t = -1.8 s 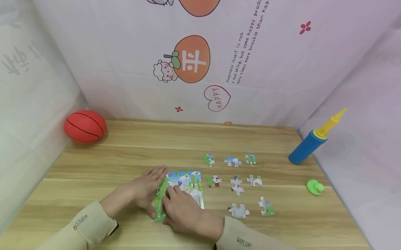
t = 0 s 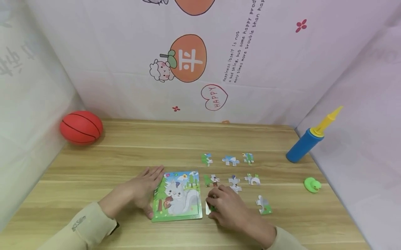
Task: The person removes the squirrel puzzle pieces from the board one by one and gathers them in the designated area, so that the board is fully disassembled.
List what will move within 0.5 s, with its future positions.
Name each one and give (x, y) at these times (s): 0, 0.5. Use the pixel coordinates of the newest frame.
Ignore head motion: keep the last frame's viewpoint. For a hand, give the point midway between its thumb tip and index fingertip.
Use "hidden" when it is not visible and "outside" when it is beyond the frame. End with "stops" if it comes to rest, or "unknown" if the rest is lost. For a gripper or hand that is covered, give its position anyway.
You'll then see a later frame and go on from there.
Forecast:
right hand: (211, 209) (210, 201)

